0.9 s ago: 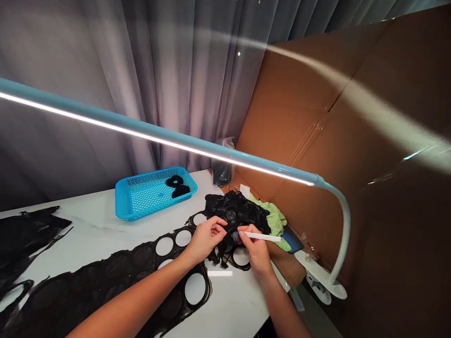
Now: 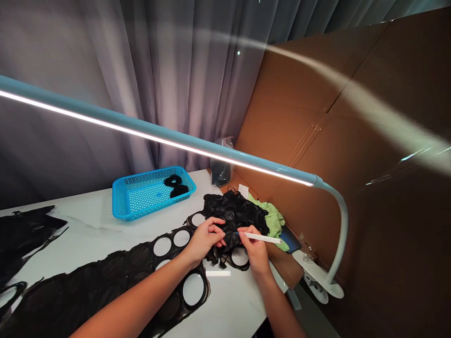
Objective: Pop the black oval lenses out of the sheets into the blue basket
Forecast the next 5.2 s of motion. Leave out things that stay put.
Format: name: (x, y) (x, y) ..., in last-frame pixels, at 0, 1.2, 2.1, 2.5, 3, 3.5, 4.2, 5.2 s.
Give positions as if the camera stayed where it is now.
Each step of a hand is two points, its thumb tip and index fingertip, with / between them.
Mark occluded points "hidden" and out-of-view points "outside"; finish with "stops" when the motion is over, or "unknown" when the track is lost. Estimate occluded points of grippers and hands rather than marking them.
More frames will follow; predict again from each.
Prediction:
slim white craft tool: (262, 238) (262, 234) (253, 246) (252, 245) (239, 259) (259, 241) (261, 253) (258, 252)
thin black ring: hidden (233, 238) (226, 235) (225, 236) (223, 239) (201, 249) (154, 275) (160, 202)
black oval lens with rim: (232, 237) (234, 238) (227, 236) (227, 236) (225, 240) (252, 237) (249, 245) (246, 245)
left hand: (227, 234)/(225, 225) (231, 234)/(230, 241) (227, 230)/(225, 234) (227, 232)/(226, 235) (227, 238)/(224, 239) (201, 251)/(199, 252) (142, 253)/(156, 265) (167, 194)/(167, 190)
right hand: (240, 232)/(242, 238) (248, 229)/(250, 236) (231, 235)/(230, 242) (231, 235)/(228, 237) (229, 243)/(224, 246) (249, 231)/(246, 234) (243, 238)/(244, 243) (240, 238)/(239, 242)

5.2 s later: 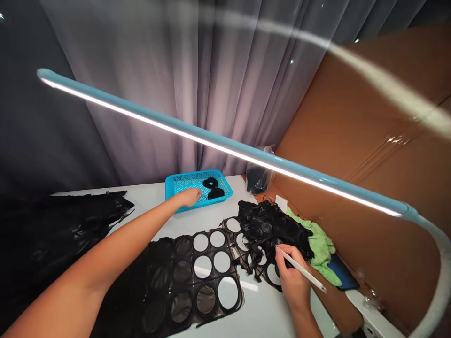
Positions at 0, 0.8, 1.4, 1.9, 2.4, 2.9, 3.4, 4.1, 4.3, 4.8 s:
slim white craft tool: (302, 269) (248, 281) (226, 304) (237, 286) (203, 301) (201, 305) (200, 318) (197, 271) stops
small stack of black oval lenses: hidden hidden (200, 308) (221, 274) (177, 322) (177, 322) (177, 320) (178, 283) stops
left hand: (208, 190)/(207, 187) outside/(203, 319) outside/(202, 322) outside/(202, 326) outside outside outside (169, 328)/(180, 293) stops
right hand: (279, 249)/(278, 253) (222, 279)/(226, 289) (208, 315)/(214, 321) (228, 277)/(225, 283) (185, 324)/(184, 327) (183, 328)/(185, 330) (182, 335)/outside (182, 283)/(181, 287) (182, 284)/(184, 289) (181, 284)/(186, 289)

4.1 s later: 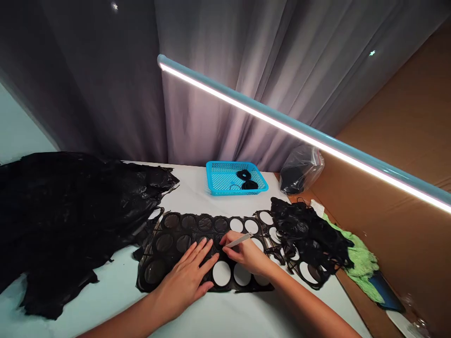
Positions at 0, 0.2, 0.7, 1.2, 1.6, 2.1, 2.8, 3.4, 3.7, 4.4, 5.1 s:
slim white craft tool: (238, 241) (238, 240) (236, 241) (243, 231) (233, 220) (234, 219) (246, 211) (218, 217) (217, 219) (212, 237) (200, 220)
small stack of black oval lenses: (221, 247) (220, 246) (220, 246) (230, 230) (219, 222) (219, 221) (234, 208) (202, 221) (201, 220) (204, 220) (184, 223)
left hand: (212, 279)/(223, 255) (209, 280)/(222, 257) (208, 279)/(223, 258) (208, 281)/(222, 259) (216, 252)/(221, 232) (215, 253)/(222, 234) (215, 253)/(222, 235) (199, 256)/(204, 234) unknown
right hand: (225, 248)/(224, 251) (224, 249)/(226, 253) (223, 249)/(228, 253) (237, 230)/(234, 233) (223, 222)/(222, 225) (221, 227)/(224, 231) (240, 208)/(238, 212) (205, 224)/(204, 227) (204, 228)/(208, 232) (207, 226)/(204, 229) (188, 226)/(187, 228)

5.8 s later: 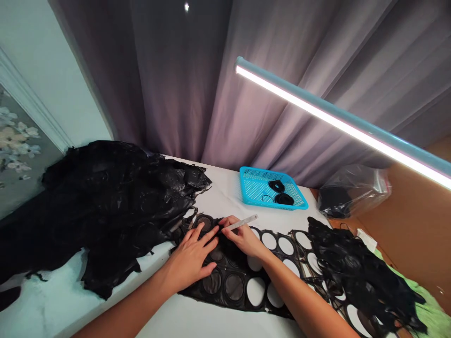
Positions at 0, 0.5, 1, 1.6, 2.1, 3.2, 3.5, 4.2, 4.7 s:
slim white craft tool: (240, 223) (234, 226) (225, 245) (219, 216) (216, 220) (406, 259) (435, 292) (436, 301) (341, 266)
small stack of black oval lenses: (219, 226) (218, 226) (219, 225) (208, 214) (199, 223) (349, 241) (389, 269) hidden hidden
left hand: (212, 261)/(220, 240) (212, 261)/(220, 241) (212, 260)/(219, 241) (207, 261)/(210, 239) (200, 260)/(207, 240) (215, 225)/(215, 225) (244, 202)/(242, 195) (214, 216)/(219, 217) (203, 215)/(218, 211)
right hand: (223, 230)/(227, 235) (220, 232)/(223, 236) (221, 233)/(218, 237) (217, 212)/(214, 216) (203, 229)/(205, 232) (357, 237)/(357, 249) (381, 256)/(372, 258) (384, 273)/(374, 277) (305, 254)/(299, 256)

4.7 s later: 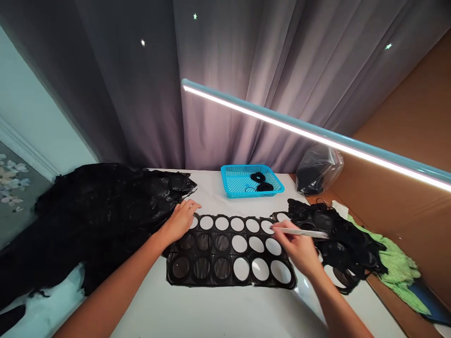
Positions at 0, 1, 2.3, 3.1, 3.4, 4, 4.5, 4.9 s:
slim white craft tool: (302, 232) (234, 236) (217, 237) (220, 209) (198, 237) (198, 240) (219, 215) (196, 262)
small stack of black oval lenses: hidden (220, 242) (201, 244) (215, 203) (182, 247) (181, 248) (209, 218) (177, 274)
left hand: (189, 216)/(201, 209) (215, 283)/(223, 256) (200, 286)/(203, 257) (199, 289)/(200, 258) (189, 284)/(186, 259) (188, 286)/(187, 261) (180, 291)/(181, 266) (180, 318)/(182, 290)
right hand: (274, 229)/(272, 232) (224, 248)/(226, 248) (207, 250)/(208, 250) (216, 208)/(214, 211) (187, 249)/(187, 251) (186, 253)/(186, 255) (208, 216)/(208, 219) (182, 277)/(183, 279)

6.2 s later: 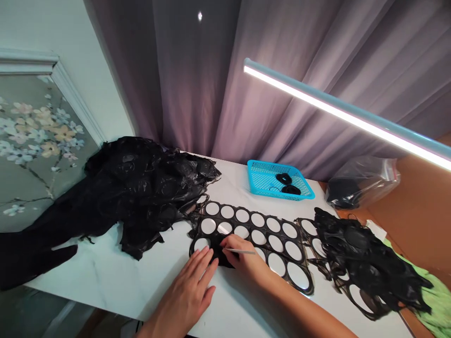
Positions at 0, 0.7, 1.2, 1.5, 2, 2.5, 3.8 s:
slim white craft tool: (240, 251) (238, 250) (270, 226) (260, 255) (258, 255) (260, 244) (402, 266)
black oval lens: hidden hidden (239, 217) (239, 217) (239, 217) (239, 217) (327, 230)
small stack of black oval lenses: (219, 248) (218, 249) (257, 218) (240, 251) (239, 252) (249, 239) (351, 244)
left hand: (208, 283)/(219, 262) (208, 282)/(220, 262) (208, 281)/(219, 263) (226, 281)/(240, 263) (224, 281)/(238, 266) (222, 280)/(238, 265) (321, 230)/(324, 231)
right hand: (226, 251)/(223, 254) (223, 258)/(226, 262) (256, 220)/(252, 222) (245, 255)/(242, 257) (243, 259)/(246, 264) (257, 238)/(252, 240) (360, 244)/(351, 248)

